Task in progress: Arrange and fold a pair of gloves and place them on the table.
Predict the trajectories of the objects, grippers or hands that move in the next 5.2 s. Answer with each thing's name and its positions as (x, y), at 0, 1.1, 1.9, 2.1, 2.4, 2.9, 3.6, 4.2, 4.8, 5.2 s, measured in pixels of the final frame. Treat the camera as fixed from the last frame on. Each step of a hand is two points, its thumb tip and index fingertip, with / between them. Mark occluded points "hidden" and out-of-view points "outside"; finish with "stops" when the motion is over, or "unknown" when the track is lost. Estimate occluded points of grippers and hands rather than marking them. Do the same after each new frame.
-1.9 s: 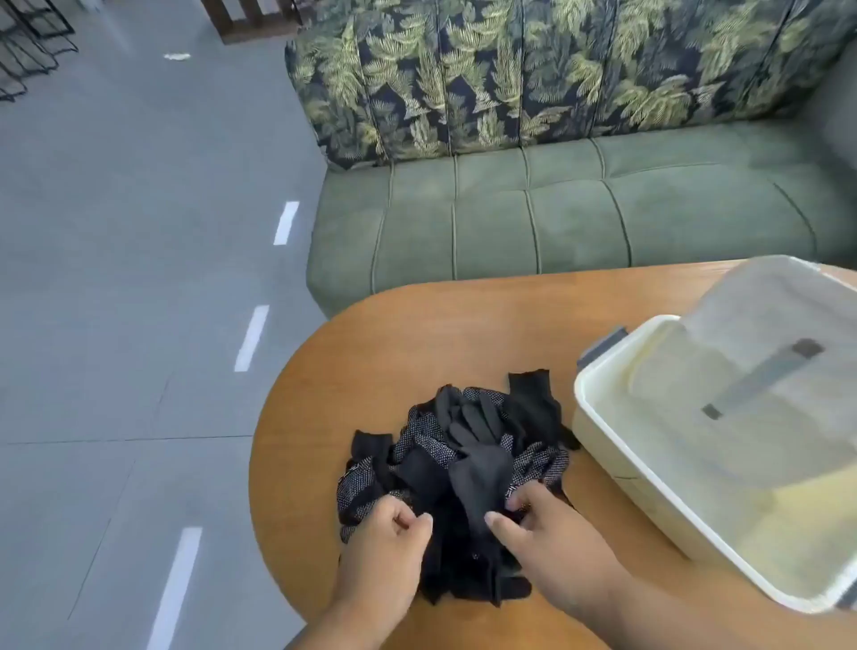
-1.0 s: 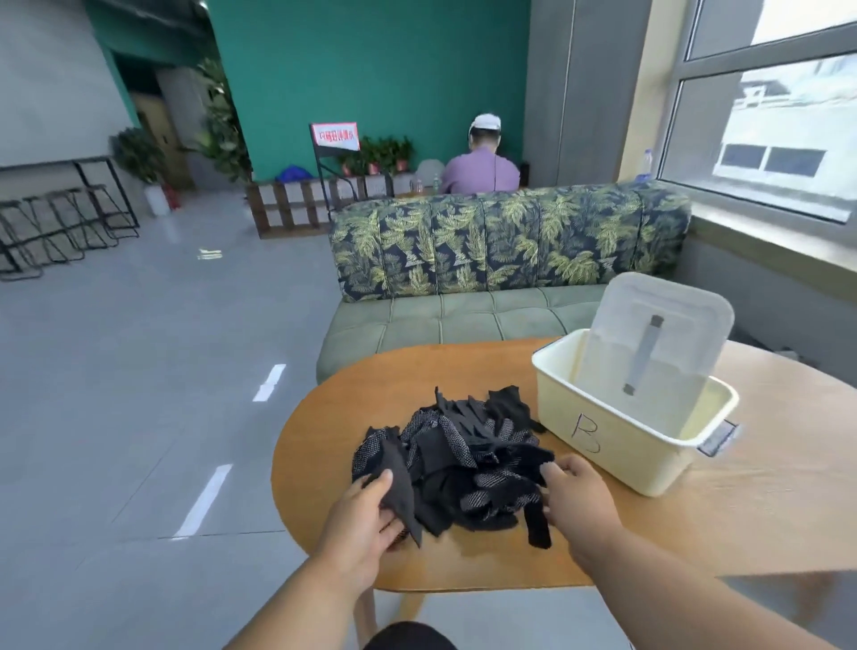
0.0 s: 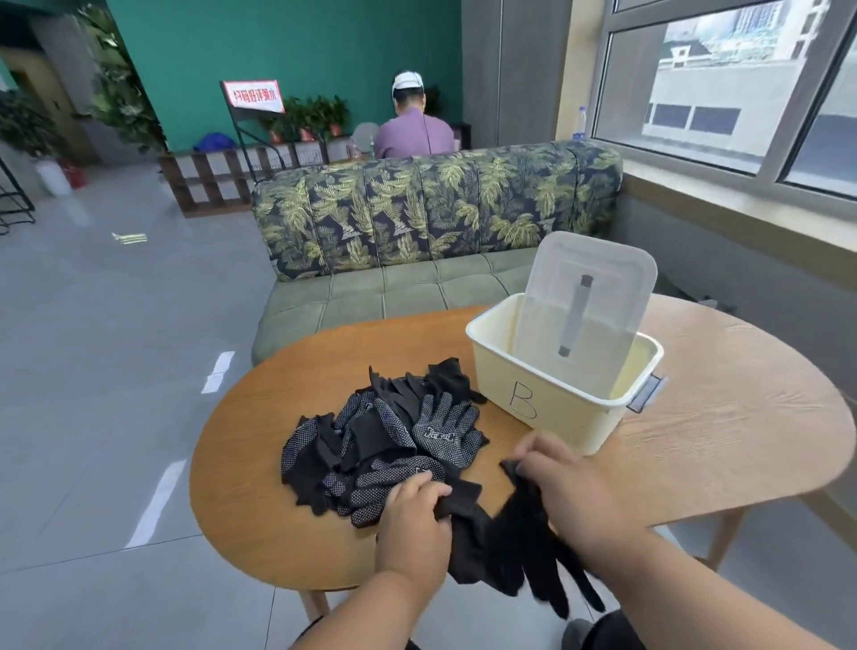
pair of black dotted gloves: (516, 543) (441, 492) (409, 482) (425, 539) (402, 538) (402, 524) (379, 494) (384, 519) (390, 534) (401, 532)
left hand: (437, 513)/(448, 484) (317, 455)/(329, 449) (359, 446)/(382, 443) (395, 462)/(418, 463) (373, 464)/(408, 469) (367, 503)/(376, 497) (351, 493)/(355, 479) (355, 509)/(363, 490) (348, 521)/(349, 499) (347, 536)/(345, 496)
right hand: (518, 472)/(518, 475) (470, 449)/(457, 438) (433, 442)/(434, 443) (417, 461)/(417, 459) (404, 464)/(412, 467) (404, 436)/(413, 469) (412, 484)/(423, 480) (414, 518)/(404, 463) (401, 510)/(408, 514) (405, 478)/(400, 494)

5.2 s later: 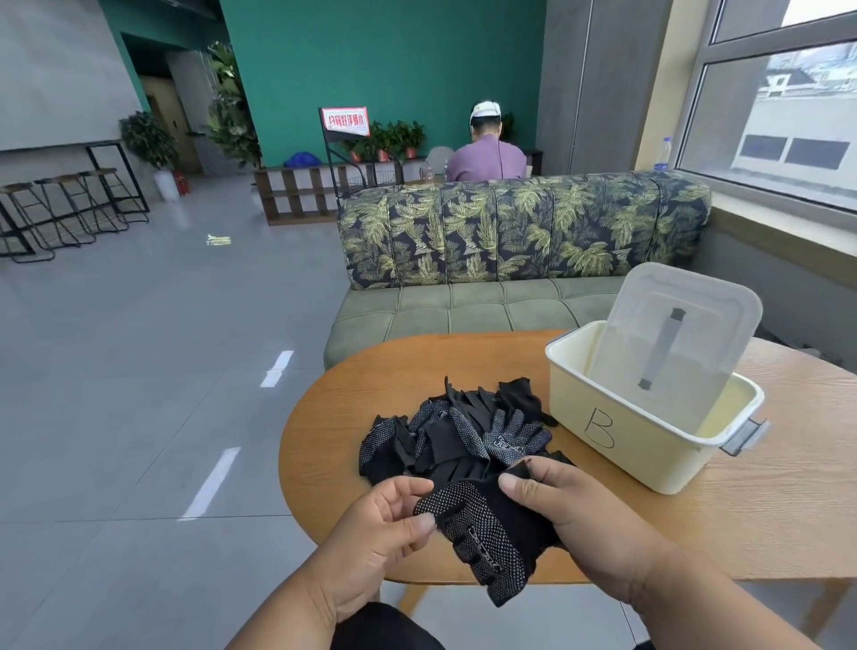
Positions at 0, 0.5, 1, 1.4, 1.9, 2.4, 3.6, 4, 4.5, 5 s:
pair of black dotted gloves: (490, 532) (491, 525) (441, 505) (470, 542) (485, 532) stops
left hand: (437, 527)/(432, 491) (437, 515)/(432, 495) (389, 470)/(388, 444) (440, 555)/(435, 520) (425, 525)/(418, 513) (432, 513)/(421, 534) (414, 508)/(416, 522) (440, 536)/(425, 522) (428, 531)/(423, 533) (416, 520)/(417, 533)
right hand: (500, 480)/(495, 494) (492, 497)/(511, 505) (479, 466)/(493, 473) (520, 520)/(534, 523) (533, 517)/(550, 517) (531, 506)/(531, 494) (538, 539)/(554, 534) (547, 535)/(547, 523) (528, 544)/(540, 511) (528, 534)/(538, 518)

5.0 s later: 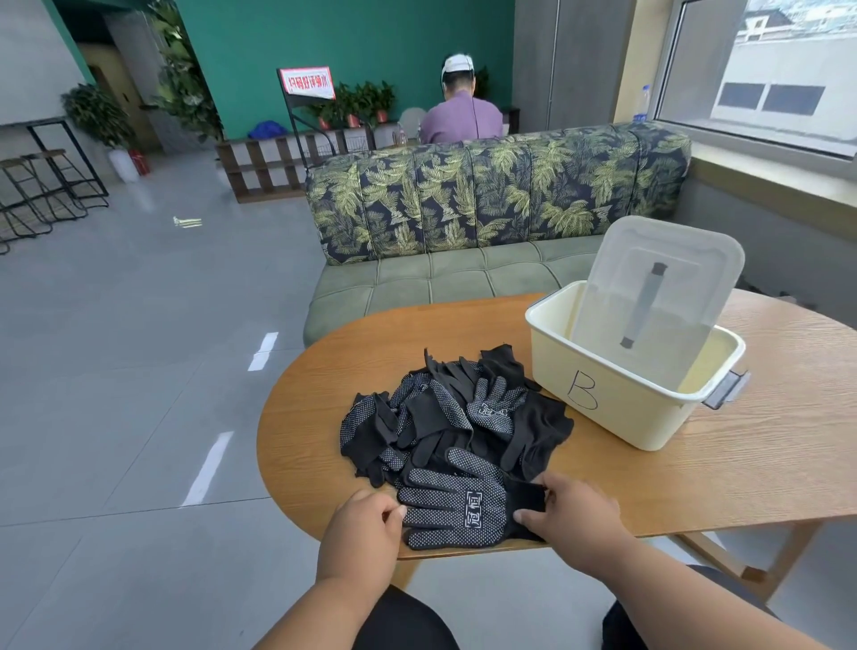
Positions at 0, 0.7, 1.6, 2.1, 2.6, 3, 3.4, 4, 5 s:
pair of black dotted gloves: (469, 507) (465, 504) (492, 514) (500, 517) (509, 510) (491, 517) (479, 516) (498, 520) (505, 502)
left hand: (399, 498)/(401, 511) (419, 515)/(410, 485) (480, 459)/(459, 476) (500, 475)/(490, 478) (523, 517)/(522, 518) (476, 575)/(477, 531) (444, 534)/(463, 530) (483, 512)/(480, 496) (520, 541)/(504, 545)
right hand: (514, 502)/(523, 485) (518, 500)/(532, 494) (524, 513)/(506, 476) (522, 515)/(507, 477) (519, 484)/(513, 479) (515, 499)/(517, 487) (499, 519)/(501, 512) (495, 546)/(499, 511) (523, 485)/(529, 502)

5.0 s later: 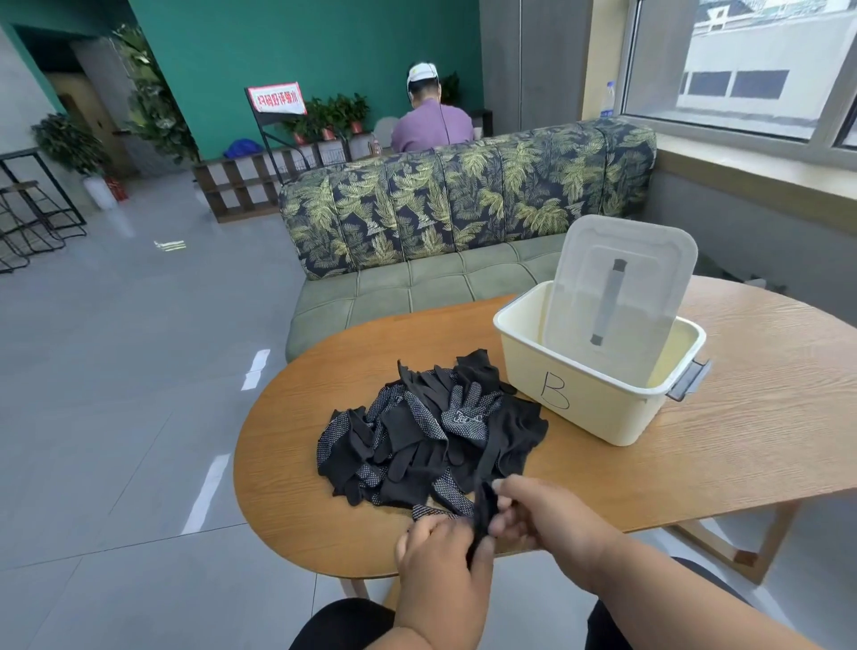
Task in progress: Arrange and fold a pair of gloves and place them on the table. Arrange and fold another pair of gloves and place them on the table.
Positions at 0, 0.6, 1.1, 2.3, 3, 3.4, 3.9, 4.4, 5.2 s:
pair of black dotted gloves: (471, 513) (461, 526) (467, 514) (566, 482) (579, 476) stops
pair of black dotted gloves: hidden hidden hidden hidden (510, 430) (483, 469) (468, 490) (454, 525) (465, 520)
left hand: (494, 549)/(478, 555) (456, 536)/(436, 487) (450, 528)/(462, 513) (441, 540)/(449, 532) (420, 530)/(417, 487) (397, 518)/(384, 476) (423, 525)/(418, 496) (424, 501)/(430, 519) (378, 488)/(382, 508)
right hand: (493, 492)/(499, 510) (505, 550)/(462, 521) (474, 510)/(484, 522) (575, 453)/(558, 434) (504, 494)/(487, 451) (471, 559)/(451, 531) (484, 525)/(472, 476) (469, 524)/(475, 470) (472, 475)/(473, 478)

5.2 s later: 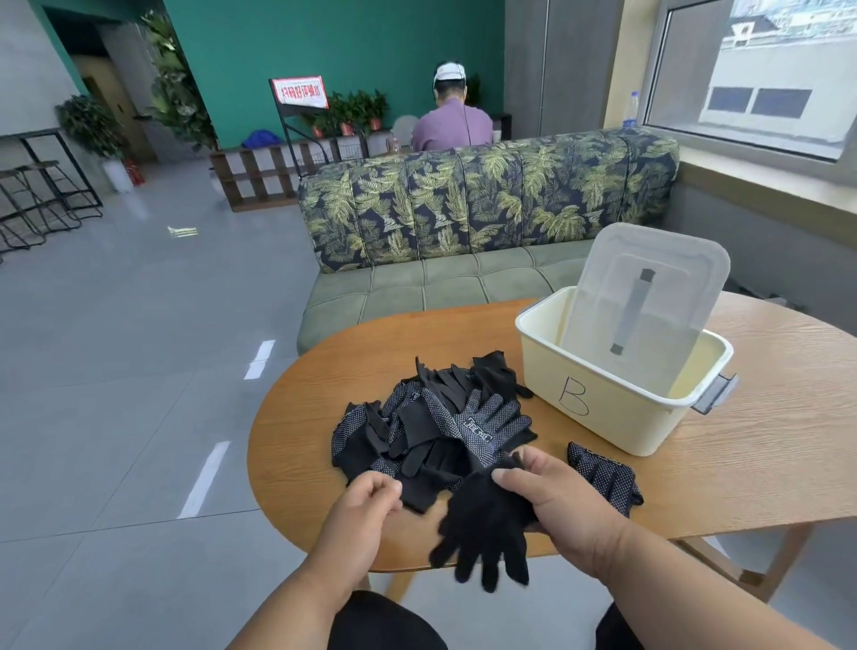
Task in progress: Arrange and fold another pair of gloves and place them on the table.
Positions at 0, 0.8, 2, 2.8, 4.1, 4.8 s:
pair of black dotted gloves: (485, 520) (413, 510) (433, 478) (379, 497) (409, 491) (427, 512)
left hand: (398, 482)/(401, 503) (381, 490)/(390, 483) (388, 470)/(410, 463) (337, 467)/(355, 461) (393, 452)/(415, 442) (391, 469)/(417, 449)
right hand: (494, 475)/(495, 478) (482, 467)/(472, 436) (479, 425)/(499, 468) (512, 370)/(500, 370) (412, 473)/(413, 479) (421, 451)/(427, 457)

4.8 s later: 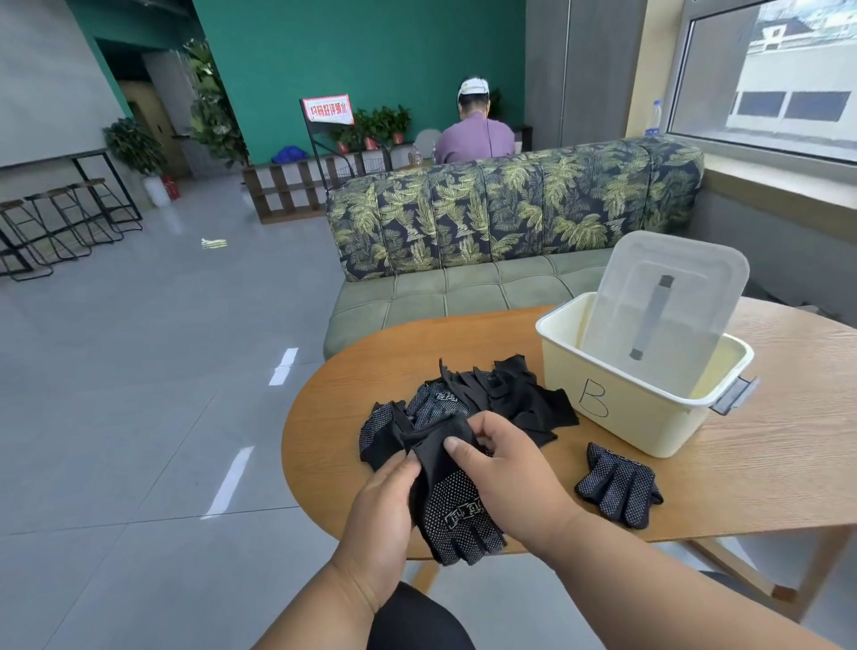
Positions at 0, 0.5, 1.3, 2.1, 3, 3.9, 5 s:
pair of black dotted gloves: (451, 496) (456, 501) (447, 487) (452, 502) (474, 493) (424, 489) (466, 501)
left hand: (419, 456)/(443, 439) (428, 440)/(438, 440) (408, 434)/(417, 437) (431, 458)/(455, 443) (469, 510)/(457, 468) (375, 450)/(386, 446) (434, 515)/(429, 517)
right hand: (447, 439)/(452, 445) (454, 431)/(451, 441) (454, 437)/(449, 443) (474, 453)/(441, 389) (468, 460)/(481, 458) (451, 455)/(445, 470) (519, 484)/(516, 488)

